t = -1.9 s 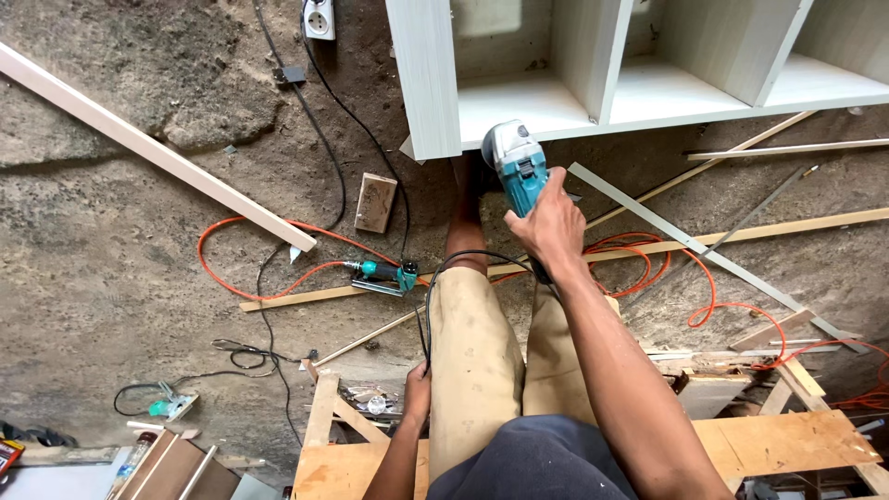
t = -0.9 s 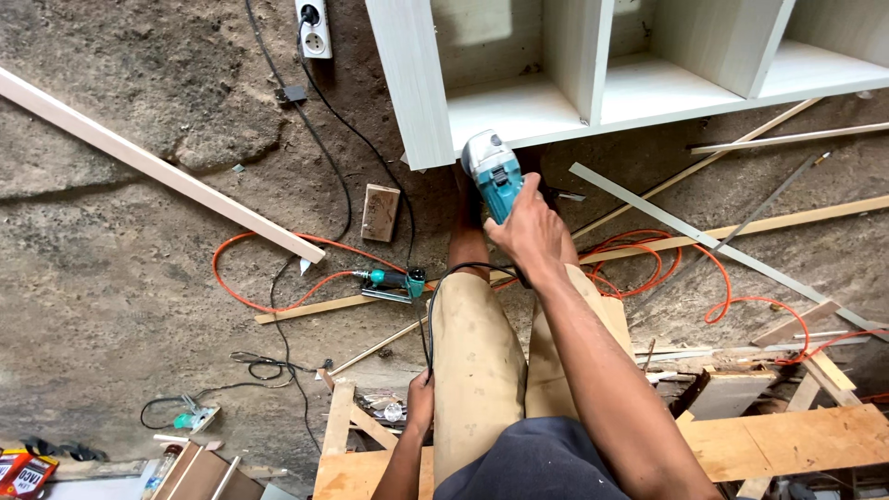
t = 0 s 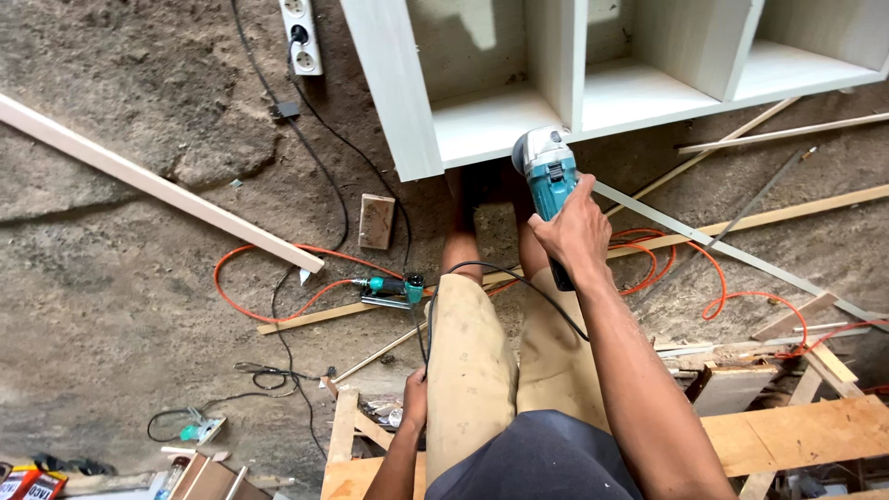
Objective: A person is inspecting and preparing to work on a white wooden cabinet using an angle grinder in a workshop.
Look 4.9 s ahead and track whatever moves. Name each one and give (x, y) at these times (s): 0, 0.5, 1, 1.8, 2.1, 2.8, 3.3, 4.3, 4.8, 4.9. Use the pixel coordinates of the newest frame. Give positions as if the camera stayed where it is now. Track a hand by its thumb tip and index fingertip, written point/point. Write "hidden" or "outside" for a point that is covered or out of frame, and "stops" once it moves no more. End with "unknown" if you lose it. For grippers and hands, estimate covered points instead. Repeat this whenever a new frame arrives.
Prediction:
teal angle grinder: (553, 187) (488, 192) (559, 191) (649, 175) (634, 170) (629, 169) (630, 169) (709, 161) (713, 153) (715, 153)
black power cord: (472, 262) (452, 268) (474, 255) (537, 238) (531, 243) (529, 243) (530, 242) (531, 254) (518, 249) (518, 249)
left hand: (435, 371)/(441, 370) (431, 369)/(438, 375) (428, 359)/(435, 362) (475, 329)/(478, 334) (480, 337)/(483, 342) (480, 337)/(485, 342) (480, 338)/(485, 342) (470, 334)/(469, 332) (456, 330)/(453, 330) (455, 329)/(456, 332)
right hand: (535, 218)/(569, 185) (484, 225)/(509, 193) (543, 218)/(578, 187) (632, 205)/(666, 176) (625, 203)/(652, 169) (622, 203)/(648, 168) (622, 204)/(649, 168) (694, 192)/(734, 161) (701, 188)/(731, 159) (701, 186)/(732, 158)

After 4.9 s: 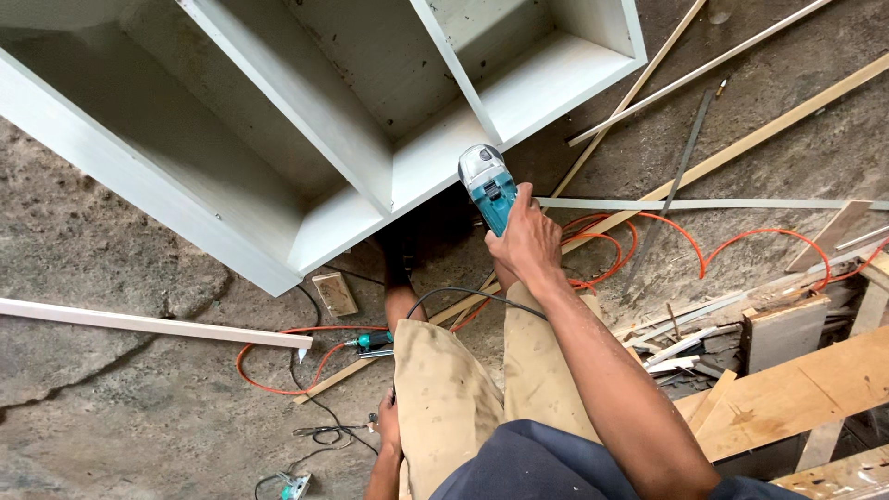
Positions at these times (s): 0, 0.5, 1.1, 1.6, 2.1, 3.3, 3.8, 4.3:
teal angle grinder: (495, 199) (493, 199) (449, 232) (434, 235) (431, 237) (500, 206) (459, 223) (422, 236)
left hand: (399, 385)/(404, 385) (401, 386)/(405, 385) (408, 390)/(414, 391) (412, 389)/(420, 391) (411, 390)/(419, 393) (410, 389)/(418, 391) (411, 387)/(419, 386) (412, 389)/(421, 392)
right hand: (493, 234)/(515, 196) (492, 234)/(512, 197) (452, 265)/(471, 225) (437, 268)/(451, 228) (434, 271)/(446, 233) (494, 237)/(517, 200) (459, 256)/(479, 219) (425, 268)/(440, 231)

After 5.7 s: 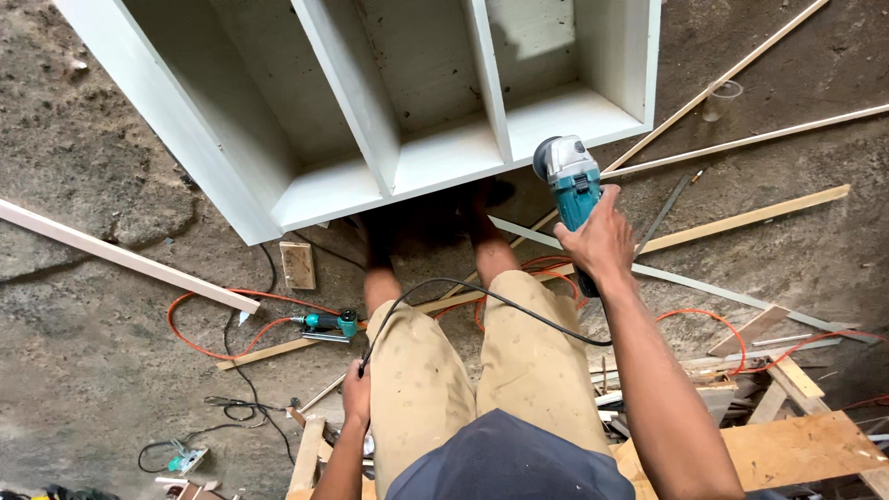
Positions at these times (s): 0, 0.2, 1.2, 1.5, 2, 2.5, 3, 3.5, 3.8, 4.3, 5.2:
teal angle grinder: (576, 197) (564, 196) (557, 197) (554, 197) (606, 186) (617, 185) (627, 176) (624, 175) (614, 180) (566, 198) (556, 197)
black power cord: (450, 279) (450, 273) (449, 274) (448, 275) (467, 289) (453, 291) (440, 286) (440, 287) (442, 287) (440, 284) (452, 285)
left hand: (372, 362)/(371, 370) (376, 359)/(376, 367) (381, 361)/(382, 368) (381, 360)/(381, 365) (375, 366)/(374, 374) (358, 365)/(357, 374) (347, 359)/(344, 367) (349, 360)/(346, 369) (351, 361)/(348, 371) (356, 363)/(354, 372) (368, 370)/(369, 372)
right hand: (562, 226)/(595, 196) (552, 225)/(583, 193) (548, 227)/(580, 193) (546, 227)/(577, 193) (595, 215)/(629, 185) (606, 215)/(639, 188) (613, 207)/(650, 177) (613, 207)/(646, 181) (603, 214)/(638, 186) (557, 231)/(585, 202) (547, 227)/(577, 195)

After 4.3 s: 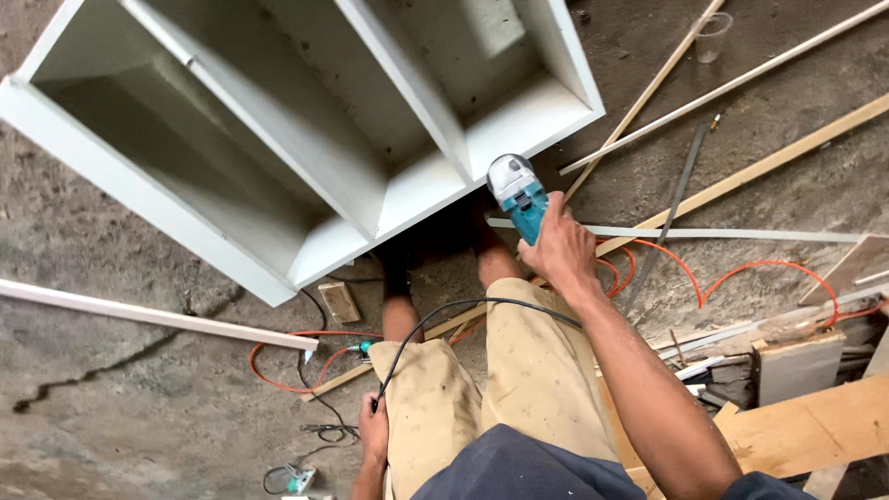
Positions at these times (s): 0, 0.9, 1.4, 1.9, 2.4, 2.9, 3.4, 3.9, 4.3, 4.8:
teal angle grinder: (525, 207) (515, 209) (511, 212) (562, 187) (595, 175) (514, 199) (527, 194) (591, 165) (562, 185) (507, 209)
black power cord: (451, 303) (463, 301) (462, 302) (474, 306) (480, 310) (463, 306) (467, 307) (480, 317) (476, 312) (458, 306)
right hand: (523, 243)/(546, 205) (513, 241)/(536, 200) (510, 245)/(532, 206) (555, 222)/(583, 185) (584, 209)/(618, 173) (518, 235)/(538, 196) (531, 230)/(551, 195) (586, 199)/(617, 163) (559, 221)/(586, 184) (509, 242)/(529, 204)

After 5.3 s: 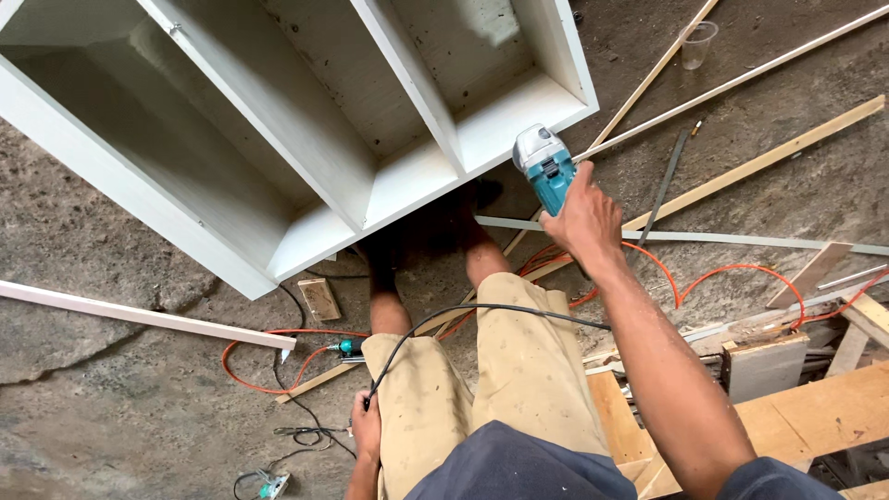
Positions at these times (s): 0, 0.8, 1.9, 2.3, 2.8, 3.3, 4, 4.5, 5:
teal angle grinder: (553, 181) (506, 200) (513, 198) (555, 177) (582, 162) (656, 269) (750, 435) hidden hidden
black power cord: (460, 307) (444, 301) (444, 297) (451, 304) (453, 300) (446, 292) (392, 353) (422, 358) (543, 296)
left hand: (378, 391)/(379, 397) (380, 391)/(381, 397) (377, 391)/(378, 397) (372, 389)/(372, 397) (364, 378)/(364, 385) (367, 396)/(373, 403) (300, 439)/(302, 435) (324, 467)/(332, 463) (612, 477)/(612, 467)
right hand: (549, 215)/(578, 176) (508, 234)/(531, 195) (514, 231)/(538, 193) (552, 215)/(584, 173) (579, 199)/(613, 159) (630, 275)/(650, 274) (784, 431)/(750, 410) unknown

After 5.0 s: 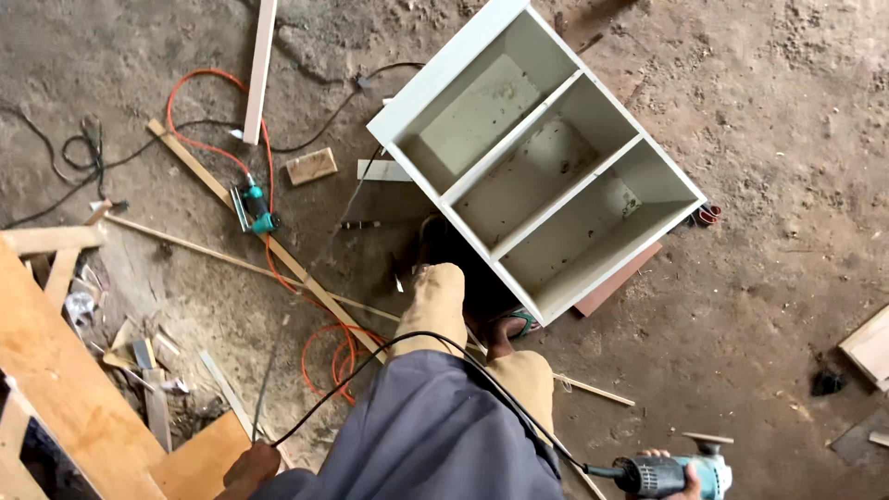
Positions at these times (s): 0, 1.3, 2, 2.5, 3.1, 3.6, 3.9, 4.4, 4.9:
teal angle grinder: hidden (482, 185) (463, 183) (470, 182) (464, 187) (486, 170) (507, 152) (543, 123) (581, 89)
black power cord: (413, 333) (456, 265) (456, 255) (456, 254) (457, 255) (464, 245) (483, 240) (511, 234) (535, 230)
left hand: (277, 441)/(273, 444) (480, 325)/(462, 337) (492, 310)/(470, 317) (492, 308)/(470, 315) (493, 307)/(470, 315) (492, 307)/(469, 315) (488, 303)/(467, 312) (490, 312)/(465, 317) (490, 312)/(467, 321)

